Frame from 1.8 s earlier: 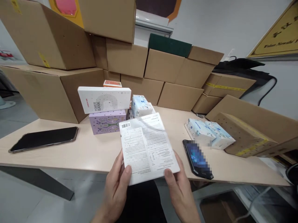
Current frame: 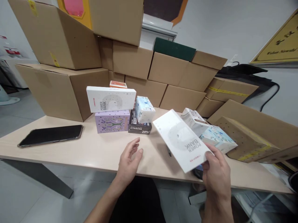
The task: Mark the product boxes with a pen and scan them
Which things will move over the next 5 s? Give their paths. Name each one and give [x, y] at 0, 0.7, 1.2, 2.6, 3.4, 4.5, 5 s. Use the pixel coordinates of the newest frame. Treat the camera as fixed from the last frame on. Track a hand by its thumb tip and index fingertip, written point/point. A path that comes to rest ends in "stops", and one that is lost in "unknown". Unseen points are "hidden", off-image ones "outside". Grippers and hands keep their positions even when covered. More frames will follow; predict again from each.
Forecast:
white power bank box: hidden [146, 145] [142, 141] [150, 149] [152, 153] [148, 152] [148, 152]
pen: [169, 152] [169, 152] [169, 152] [169, 152] [182, 139] [170, 142] [170, 141]
left hand: [141, 149]/[139, 140] [126, 143]/[123, 133] [115, 140]/[120, 134] [127, 150]/[129, 144] [151, 166]/[153, 157] [156, 163]/[156, 153] [156, 163]/[156, 153]

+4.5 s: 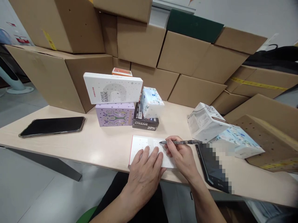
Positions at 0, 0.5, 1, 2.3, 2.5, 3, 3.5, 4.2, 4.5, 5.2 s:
black handheld scanner: [212, 166] [212, 166] [212, 166] [207, 160] [206, 162] [172, 150] [168, 151] [168, 151] [168, 150] [202, 163]
white power bank box: [153, 152] [153, 152] [154, 152] [144, 144] stops
pen: [181, 142] [180, 142] [189, 142] [178, 148] stops
left hand: [162, 165]/[162, 153] [162, 165]/[163, 153] [162, 165]/[163, 154] [155, 167]/[159, 169] [155, 166]/[161, 167] [160, 163]/[157, 142] [160, 160]/[156, 141] [161, 161]/[156, 142] [160, 161]/[156, 141] [163, 172]/[168, 158]
right hand: [168, 140]/[165, 143] [167, 140]/[165, 144] [175, 137]/[172, 141] [199, 164]/[216, 160] [200, 166]/[218, 161] [164, 159]/[184, 148] [161, 161]/[181, 148] [162, 162]/[181, 149] [161, 162]/[180, 148] [196, 170]/[213, 159]

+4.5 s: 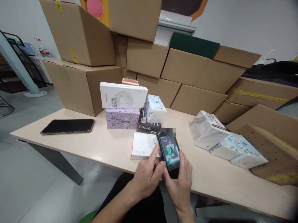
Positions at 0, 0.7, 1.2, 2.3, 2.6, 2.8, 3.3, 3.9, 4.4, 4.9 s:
black handheld scanner: [169, 152] [203, 168] [204, 169] [205, 172] stops
white power bank box: [147, 146] [147, 146] [155, 148] [193, 124] [193, 129] [191, 127] [194, 128] stops
blue and white tissue pack: [156, 109] [156, 109] [156, 109] [156, 109] [156, 109] [156, 109] [154, 110] [151, 144] [151, 144] [155, 144]
left hand: [162, 162]/[159, 144] [165, 172]/[169, 159] [139, 161]/[138, 134] [151, 157]/[151, 144] [150, 158]/[152, 146] [151, 158]/[152, 147] [148, 154]/[148, 144] [130, 139]/[132, 132] [135, 138]/[134, 130] [137, 143]/[135, 133]
right hand: [163, 164]/[181, 150] [197, 175]/[214, 165] [196, 177]/[211, 162] [200, 126]/[204, 124] [197, 128]/[200, 128] [186, 121]/[193, 119] [154, 114]/[165, 103] [157, 166]/[158, 149] [167, 154]/[167, 143] [168, 157]/[171, 148]

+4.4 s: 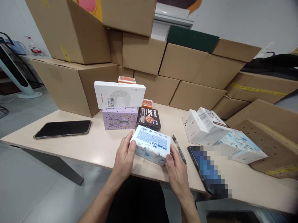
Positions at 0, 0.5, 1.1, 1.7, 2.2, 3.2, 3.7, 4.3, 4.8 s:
pen: [179, 149] [179, 149] [179, 146] [189, 143] [184, 132] [172, 131] [212, 144] [185, 156] [172, 161]
blue and white tissue pack: [151, 144] [155, 144] [157, 142] [157, 145] [156, 144] [151, 141] [157, 143] [157, 145] [156, 146]
left hand: [134, 139]/[132, 131] [136, 144]/[134, 133] [140, 147]/[141, 136] [144, 152]/[147, 143] [155, 153]/[156, 144] [154, 154]/[155, 144] [153, 153]/[155, 144] [150, 152]/[152, 147] [149, 162]/[156, 158]
right hand: [168, 154]/[167, 142] [169, 157]/[172, 147] [181, 145]/[183, 143] [186, 144]/[187, 145] [165, 129]/[163, 128] [158, 131]/[157, 136] [194, 133]/[191, 135] [175, 152]/[172, 151] [196, 169]/[215, 163]

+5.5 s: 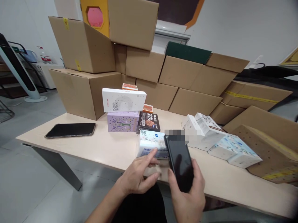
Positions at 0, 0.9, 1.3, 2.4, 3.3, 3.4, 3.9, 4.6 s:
black handheld scanner: [180, 161] [160, 154] [160, 153] [189, 160] [214, 175] stops
blue and white tissue pack: [154, 144] [154, 144] [154, 144] [154, 144] [155, 142] [155, 144] [164, 137] [176, 128]
left hand: [156, 174]/[157, 148] [152, 173]/[147, 142] [149, 174]/[146, 142] [140, 161]/[139, 148] [142, 148]/[143, 142] [141, 148]/[143, 143] [139, 148]/[138, 139] [139, 147]/[139, 139]
right hand: [171, 169]/[195, 158] [153, 164]/[170, 153] [152, 163]/[170, 152] [180, 168]/[201, 160] [179, 161]/[186, 142] [166, 155]/[168, 134] unknown

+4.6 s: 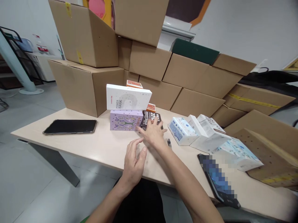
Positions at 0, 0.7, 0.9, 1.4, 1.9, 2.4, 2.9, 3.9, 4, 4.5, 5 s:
pen: [169, 143] hidden hidden hidden hidden hidden hidden [191, 138] [187, 140] [183, 139] [184, 139]
dark snack box: [151, 121] [157, 152] [156, 154] [156, 141] [160, 145] [160, 151] [157, 145] [162, 147] stops
left hand: [143, 147]/[143, 140] [132, 143]/[127, 132] [137, 141]/[131, 132] [141, 146]/[135, 135] [134, 150]/[131, 135] [141, 149]/[141, 134] [143, 144]/[139, 133] [152, 153]/[156, 148] stops
right hand: [138, 126]/[148, 121] [169, 165]/[167, 145] [162, 175]/[164, 146] [168, 158]/[171, 140] unknown

